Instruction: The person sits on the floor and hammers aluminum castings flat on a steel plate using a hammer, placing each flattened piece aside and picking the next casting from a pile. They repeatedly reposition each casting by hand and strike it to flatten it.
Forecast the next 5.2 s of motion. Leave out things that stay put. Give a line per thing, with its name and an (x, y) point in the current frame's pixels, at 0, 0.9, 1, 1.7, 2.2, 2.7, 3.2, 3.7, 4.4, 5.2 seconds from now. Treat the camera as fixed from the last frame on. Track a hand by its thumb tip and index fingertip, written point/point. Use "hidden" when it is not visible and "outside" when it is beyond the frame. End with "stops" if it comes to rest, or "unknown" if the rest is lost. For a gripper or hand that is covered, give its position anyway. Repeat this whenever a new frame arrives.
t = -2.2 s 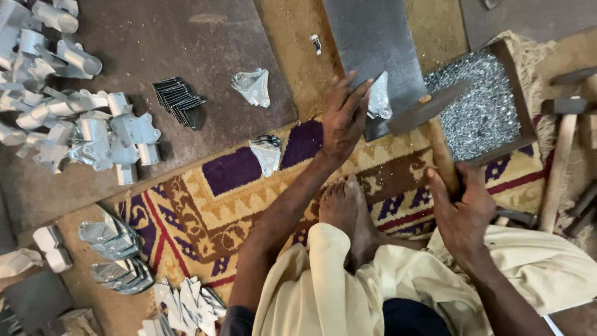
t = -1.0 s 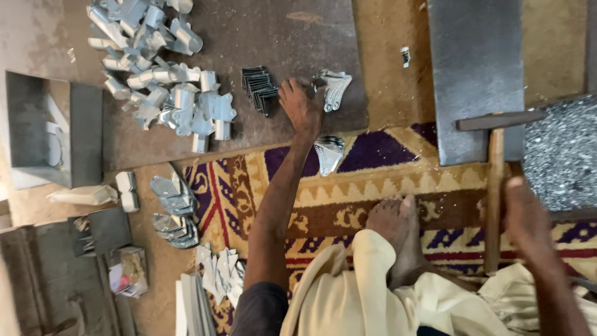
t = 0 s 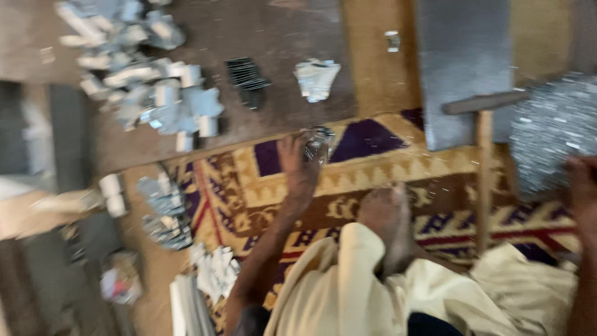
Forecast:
wooden-handled hammer: (484, 163) (495, 162) (516, 167) (477, 172) (541, 178) (478, 170) (495, 166) (495, 166) (495, 166) (498, 186)
triangular silver metal piece: (317, 147) (435, 93) (444, 96) (444, 102) (444, 106) (426, 91) (392, 109) (398, 106) (406, 102) (449, 108)
left hand: (325, 146)/(310, 131) (419, 89)/(417, 84) (432, 89)/(431, 76) (431, 99)/(438, 82) (427, 104)/(440, 84) (409, 92)/(402, 82) (381, 103)/(379, 96) (389, 102)/(387, 94) (394, 102)/(391, 99) (437, 104)/(439, 89)
right hand: (558, 161)/(561, 159) (484, 177)/(487, 183) (505, 180)/(497, 192) (481, 192)/(477, 193) (515, 204)/(508, 198) (473, 183)/(459, 206) (561, 102)/(567, 101) (572, 144)/(586, 134) (447, 149)/(468, 125) (501, 207)/(483, 215)

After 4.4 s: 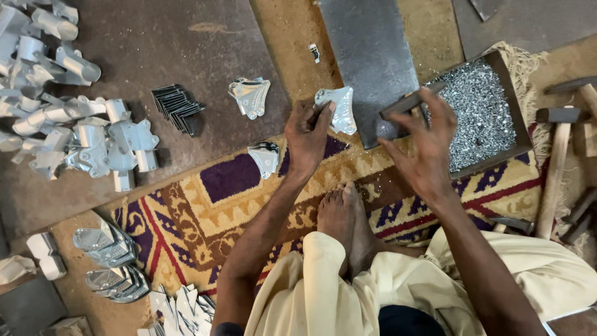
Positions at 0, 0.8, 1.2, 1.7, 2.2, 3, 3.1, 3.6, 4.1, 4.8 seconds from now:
wooden-handled hammer: (423, 149) (433, 169) (421, 166) (437, 158) (487, 179) (417, 149) stops
triangular silver metal piece: (339, 108) (377, 109) (376, 110) (372, 109) (367, 102) (255, 98) (250, 98) stops
triangular silver metal piece: (264, 161) (264, 161) (264, 161) (264, 161) (264, 161) (264, 161) (264, 161) (264, 161) (298, 162) (295, 174)
stack of triangular metal pieces: (264, 159) (264, 159) (264, 159) (264, 159) (264, 159) (264, 159) (264, 159) (264, 159) (299, 161) (296, 170)
left hand: (330, 108)/(326, 107) (366, 105)/(366, 92) (366, 107)/(368, 92) (363, 107)/(366, 91) (360, 98)/(361, 81) (257, 88)/(246, 88) (253, 90)/(236, 86) (253, 91)/(219, 82) (319, 157)/(297, 140) (307, 180)/(283, 155)
right hand: (384, 144)/(396, 121) (437, 188)/(426, 198) (423, 187)/(426, 186) (426, 181)/(437, 176) (451, 174)/(434, 179) (416, 159)/(410, 176) (414, 160)/(409, 177) (439, 152)/(434, 169) (456, 141)/(464, 137) (470, 150)/(479, 141)

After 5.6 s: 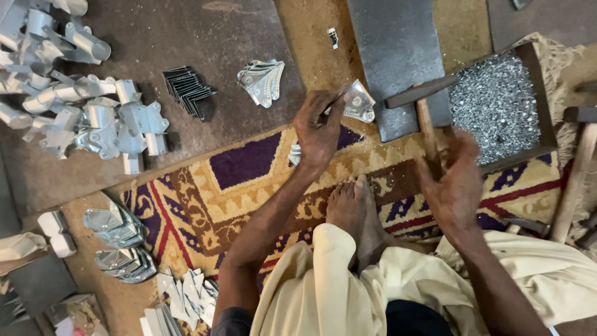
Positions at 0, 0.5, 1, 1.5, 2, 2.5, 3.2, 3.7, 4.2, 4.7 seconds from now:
wooden-handled hammer: (430, 145) (449, 156) (448, 163) (456, 156) (438, 159) (443, 143) (443, 143) (443, 143) (454, 153) (431, 157)
triangular silver metal piece: (355, 102) (391, 93) (393, 100) (393, 101) (386, 99) (350, 109) (352, 103) (366, 93) (394, 91) (396, 93)
left hand: (345, 99)/(341, 90) (378, 89)/(375, 73) (380, 95)/(385, 79) (377, 100)/(387, 80) (367, 98)/(365, 83) (335, 103)/(335, 98) (341, 100)/(339, 93) (353, 92)/(351, 87) (378, 88)/(376, 72) (380, 92)/(385, 76)
right hand: (417, 150)/(455, 127) (448, 171)/(440, 185) (445, 174)/(447, 149) (443, 183)/(440, 183) (434, 169)/(428, 191) (472, 90)/(482, 85) (466, 123)/(475, 120) (411, 141)/(457, 112) (452, 168)/(443, 181) (429, 178)/(432, 183)

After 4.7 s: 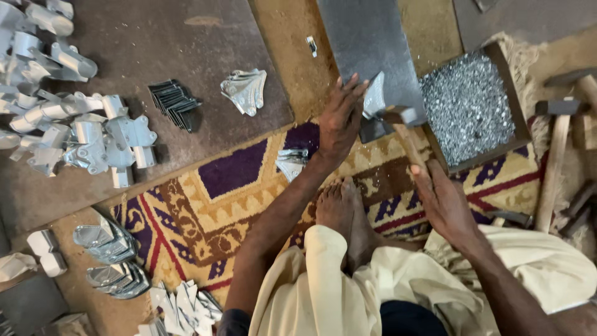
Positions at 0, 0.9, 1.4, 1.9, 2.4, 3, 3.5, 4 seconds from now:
wooden-handled hammer: (415, 157) (424, 154) (419, 136) (418, 148) (418, 148) (418, 148) (444, 147) (452, 162)
triangular silver metal piece: (373, 96) (361, 94) (246, 93) stops
triangular silver metal piece: (290, 166) (290, 166) (290, 166) (292, 167) (289, 164) (326, 109) (368, 94) (370, 98)
left hand: (361, 97)/(364, 82) (348, 98)/(345, 83) (244, 90)/(227, 94) (317, 167)/(277, 142) (304, 170)/(277, 148) (319, 114)/(317, 106) (362, 89)/(359, 74) (361, 94)/(361, 78)
right hand: (414, 177)/(418, 182) (422, 167)/(419, 185) (416, 146)/(412, 165) (455, 129)/(460, 133) (475, 141)/(477, 137) (391, 139)/(436, 108) (439, 164)/(433, 179) (449, 191)/(433, 193)

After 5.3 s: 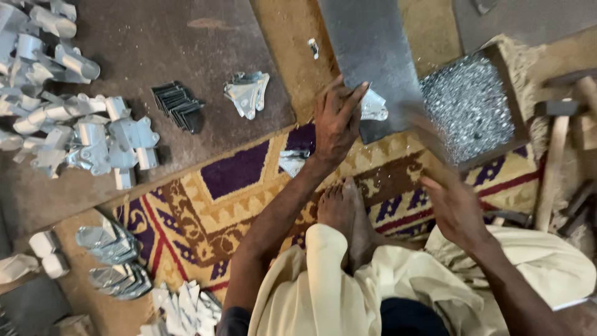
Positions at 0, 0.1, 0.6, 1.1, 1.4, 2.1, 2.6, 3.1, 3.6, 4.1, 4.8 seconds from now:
wooden-handled hammer: (438, 157) (424, 158) (413, 148) (413, 148) (413, 148) (428, 140) (429, 157) (431, 151) (443, 157) (414, 138) (405, 157)
triangular silver metal piece: (372, 105) (373, 105) (314, 106) (327, 108) (331, 104) (368, 92) (373, 97) (373, 97) (368, 91) (292, 105) (247, 94)
left hand: (357, 106)/(366, 85) (359, 107)/(368, 84) (306, 100)/(297, 88) (316, 107)/(316, 102) (318, 105)/(314, 109) (356, 90)/(353, 80) (360, 94)/(363, 81) (359, 99)/(363, 82) (356, 90)/(360, 73) (286, 108)/(278, 106) (290, 157)/(270, 143)
right hand: (426, 182)/(428, 184) (430, 181)/(428, 180) (440, 109)/(443, 104) (456, 121)/(458, 118) (440, 132)/(442, 125) (420, 159)/(426, 162) (432, 181)/(423, 192) (423, 174)/(431, 168) (431, 180)/(425, 170) (415, 152)/(414, 172) (405, 176)/(407, 175)

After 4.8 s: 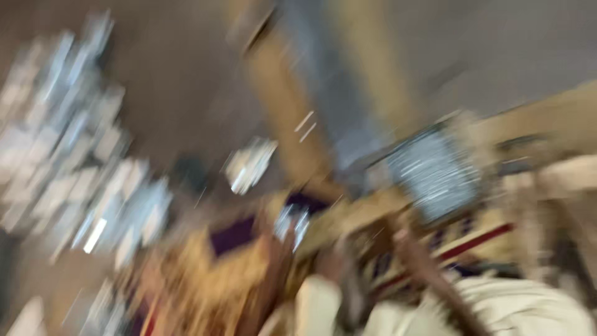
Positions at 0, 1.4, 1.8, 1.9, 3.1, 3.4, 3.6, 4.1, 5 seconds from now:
wooden-handled hammer: (392, 215) (377, 196) (372, 196) (376, 200) (391, 203) stops
left hand: (288, 219)/(269, 207) (336, 233)/(334, 215) (336, 215)/(327, 197) (334, 210)/(323, 193) (294, 188)/(266, 176) (304, 227)/(270, 208) (312, 222)/(276, 200) (306, 232)/(274, 209) (305, 239)/(280, 216)
right hand: (397, 235)/(399, 234) (369, 228)/(371, 210) (380, 227)/(378, 223) (382, 229)/(381, 224) (418, 185)/(417, 179) (436, 188)/(435, 187) (440, 197)/(441, 198) (450, 202)/(450, 198) (451, 203)/(452, 200)

